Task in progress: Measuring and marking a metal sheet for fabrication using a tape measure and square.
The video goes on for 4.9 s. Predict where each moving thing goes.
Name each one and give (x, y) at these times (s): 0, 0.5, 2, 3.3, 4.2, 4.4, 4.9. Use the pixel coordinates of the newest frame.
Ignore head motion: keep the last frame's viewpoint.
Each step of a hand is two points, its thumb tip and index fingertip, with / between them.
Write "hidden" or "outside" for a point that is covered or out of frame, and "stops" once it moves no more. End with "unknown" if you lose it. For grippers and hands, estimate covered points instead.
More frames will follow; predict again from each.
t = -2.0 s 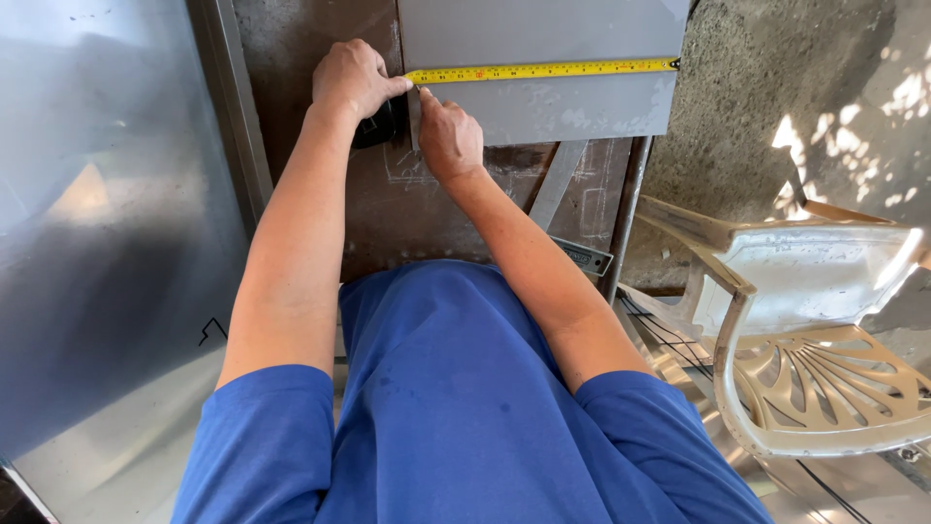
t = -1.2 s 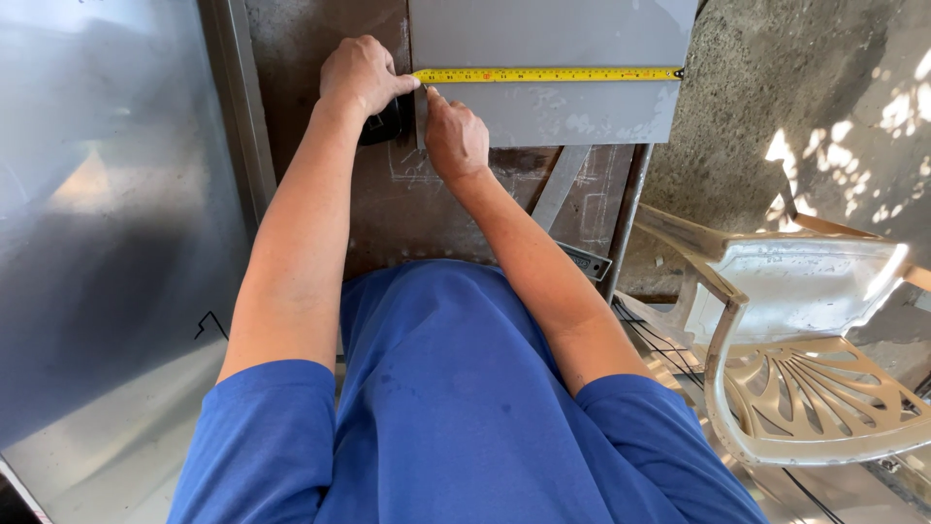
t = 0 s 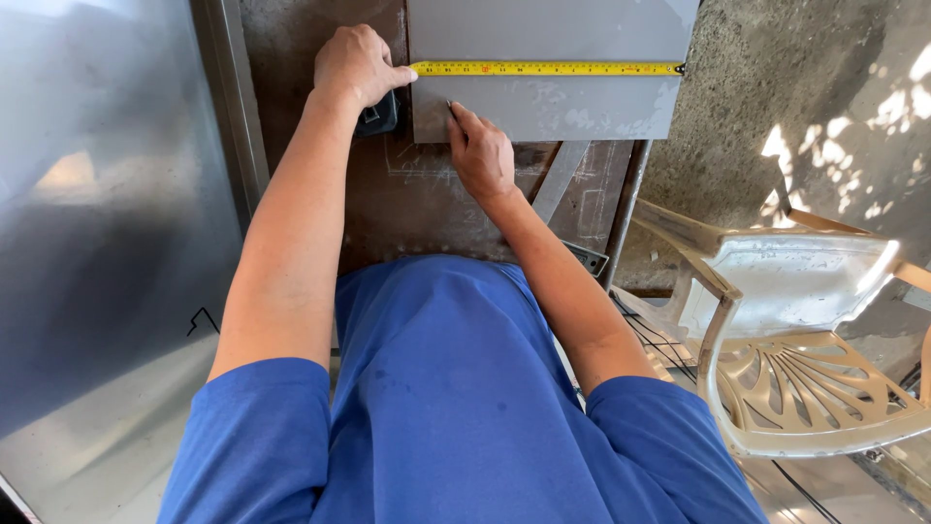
thin metal scriber: (454, 115) (459, 121) (455, 116) (461, 117) (483, 97) (467, 80) (470, 78)
right hand: (451, 121)/(454, 104) (447, 128)/(456, 102) (455, 123)/(452, 101) (460, 123)/(458, 101) (490, 106)/(491, 85) (468, 98)/(468, 76) (473, 94)/(473, 75)

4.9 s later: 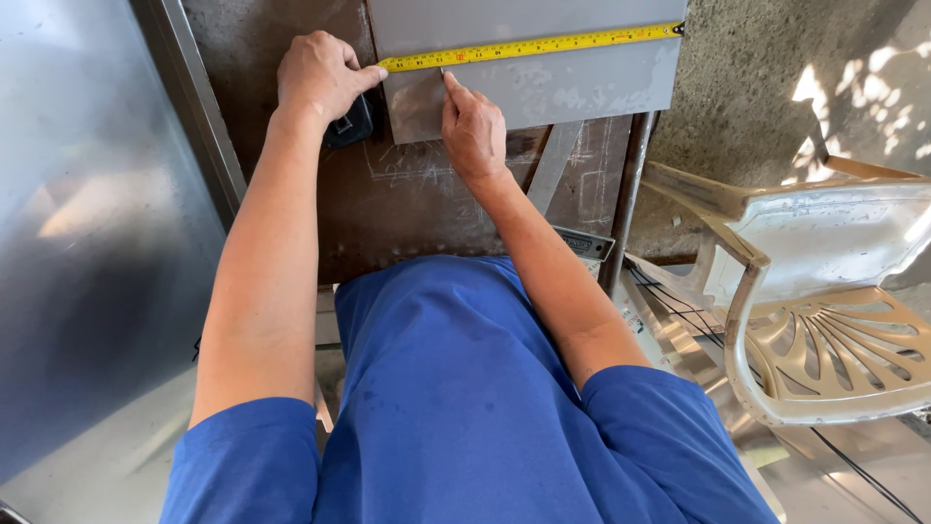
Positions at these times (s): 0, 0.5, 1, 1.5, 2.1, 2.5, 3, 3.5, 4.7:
thin metal scriber: (444, 77) (444, 78) (440, 74) (445, 81) (443, 82) (443, 80) (440, 93) (415, 84) (414, 86)
right hand: (448, 94)/(446, 73) (449, 94)/(448, 73) (452, 108)/(448, 82) (451, 95)/(448, 79) (450, 98)/(446, 78) (455, 98)/(447, 78) (448, 111)/(444, 93) (421, 101)/(418, 85) (421, 100)/(420, 89)

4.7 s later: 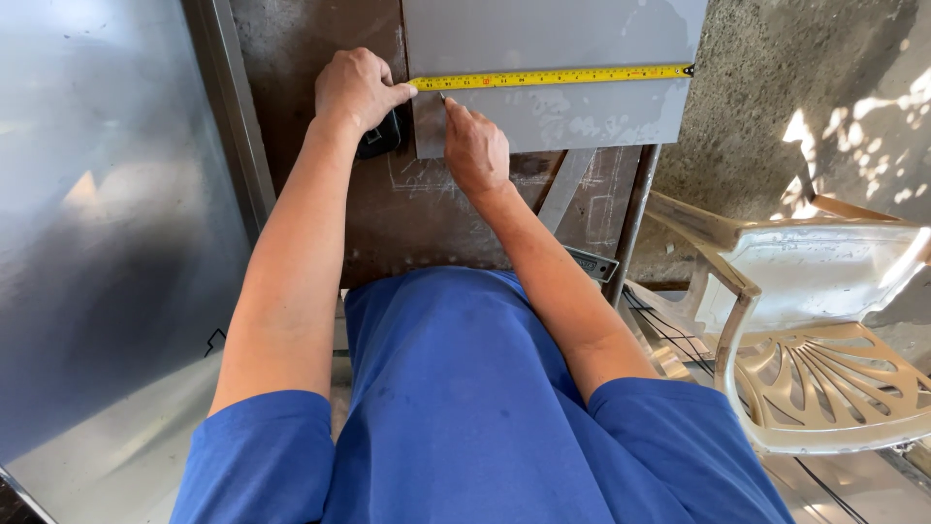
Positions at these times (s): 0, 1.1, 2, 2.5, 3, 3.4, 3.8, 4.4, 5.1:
black tape measure with yellow blade: (381, 134) (384, 135) (381, 134) (380, 134) (381, 138) (381, 135) (381, 135) (376, 138) (381, 200)
thin metal scriber: (444, 99) (454, 111) (425, 99) (425, 98) (418, 131) (423, 98) (425, 97) (467, 160) (565, 235)
steel try square with dark handle: (554, 211) (554, 211) (554, 211) (554, 211) (554, 211) (554, 211) (554, 211) (554, 211) (562, 229)
left hand: (412, 92)/(389, 91) (413, 93)/(391, 91) (412, 92)/(388, 92) (412, 91)/(389, 92) (412, 90)/(390, 88) (412, 90)/(388, 89) (412, 91)/(389, 90) (409, 88)/(385, 88) (388, 128)/(358, 106)
right hand: (449, 113)/(448, 102) (461, 128)/(458, 116) (430, 114)/(430, 101) (429, 114)/(430, 102) (434, 141)/(433, 135) (430, 110)/(430, 104) (433, 111)/(434, 109) (469, 169)/(471, 159) (557, 267)/(576, 247)

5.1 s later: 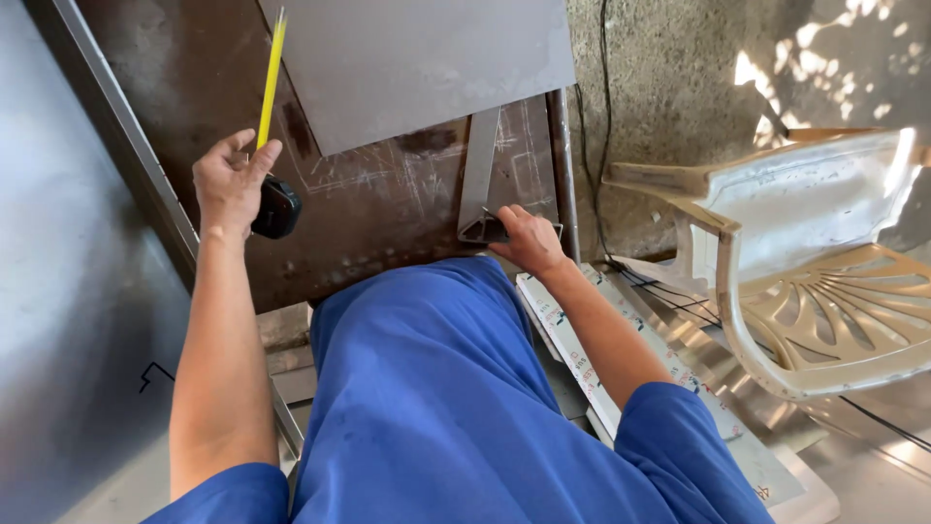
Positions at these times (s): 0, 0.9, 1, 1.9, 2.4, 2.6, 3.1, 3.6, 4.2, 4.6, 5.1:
black tape measure with yellow blade: (274, 207) hidden hidden hidden (254, 237) stops
thin metal scriber: (492, 214) (429, 191) (418, 172) (371, 179) (354, 178) (352, 174) (437, 121) (429, 124) (428, 116) (434, 121) (437, 120)
steel try square with dark handle: (474, 204) (397, 177) (382, 159) (370, 130) (334, 142) (324, 140) (304, 135) (299, 125) (299, 116) stops
left hand: (280, 145)/(253, 132) (325, 169)/(312, 169) (335, 170)/(321, 169) (340, 196)/(333, 150) (351, 186)/(360, 177) (338, 179)/(321, 165) (339, 179)/(303, 120) (344, 179)/(329, 132) stops
right hand: (493, 248)/(505, 223) (440, 223)/(444, 195) (429, 203)/(430, 173) (378, 178)/(382, 179) (374, 181)/(379, 181) (379, 178)/(376, 170) (413, 155)/(436, 114) (409, 156)/(429, 114) (413, 155)/(424, 106) stops

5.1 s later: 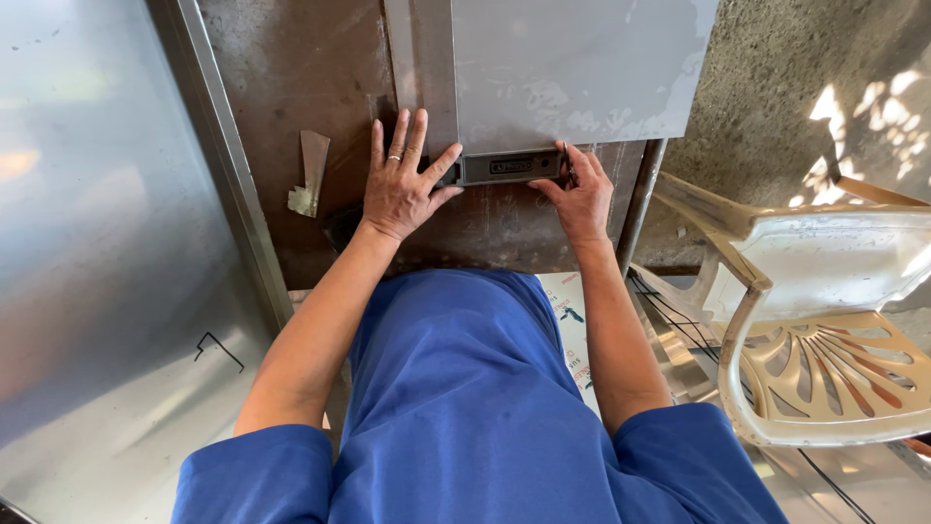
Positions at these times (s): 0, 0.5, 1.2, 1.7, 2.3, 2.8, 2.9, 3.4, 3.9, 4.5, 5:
thin metal scriber: (564, 157) (564, 157) (493, 15) outside (459, 125) (463, 153) (463, 149) (461, 94) (493, 124) (453, 97) (526, 87)
left hand: (456, 192)/(460, 145) (457, 193)/(461, 144) (454, 199)/(437, 114) (448, 201)/(432, 116) (449, 203)/(436, 116) (452, 196)/(439, 109) (454, 195)/(439, 107) (457, 190)/(439, 105) (463, 190)/(432, 104) stops
right hand: (532, 184)/(561, 141) (531, 183)/(561, 140) (507, 52)/(507, 14) outside (471, 135)/(466, 131) (481, 143)/(468, 143) (479, 140)/(469, 140) (475, 85)/(481, 81) (502, 119)/(503, 116) (472, 83)/(474, 78) (522, 112)/(540, 99)

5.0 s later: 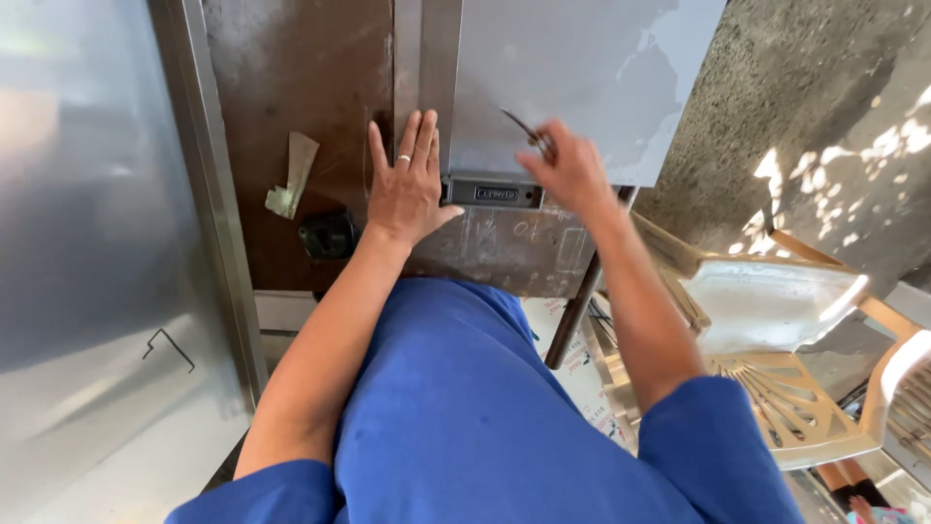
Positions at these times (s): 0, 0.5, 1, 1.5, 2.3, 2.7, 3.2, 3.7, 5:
thin metal scriber: (527, 130) (549, 189) (546, 188) (547, 190) (552, 189) (551, 190) (551, 192) (549, 194) (524, 208)
steel try square with dark handle: (444, 153) (427, 170) (425, 164) (428, 163) (429, 164) (428, 164) (430, 166) (432, 170) (439, 176)
left hand: (456, 214)/(431, 129) (439, 219)/(407, 175) (432, 214)/(406, 189) (432, 214)/(407, 196) (435, 216)/(409, 200) (435, 216)/(409, 201) (460, 209)/(417, 128) (455, 203)/(432, 101) (462, 210)/(439, 111)
right hand: (520, 153)/(537, 143) (535, 204)/(540, 206) (531, 199)/(535, 205) (532, 200)/(536, 206) (535, 200)/(537, 209) (535, 201)/(536, 209) (534, 204)/(536, 213) (532, 205)/(536, 214) (516, 238)/(529, 195)

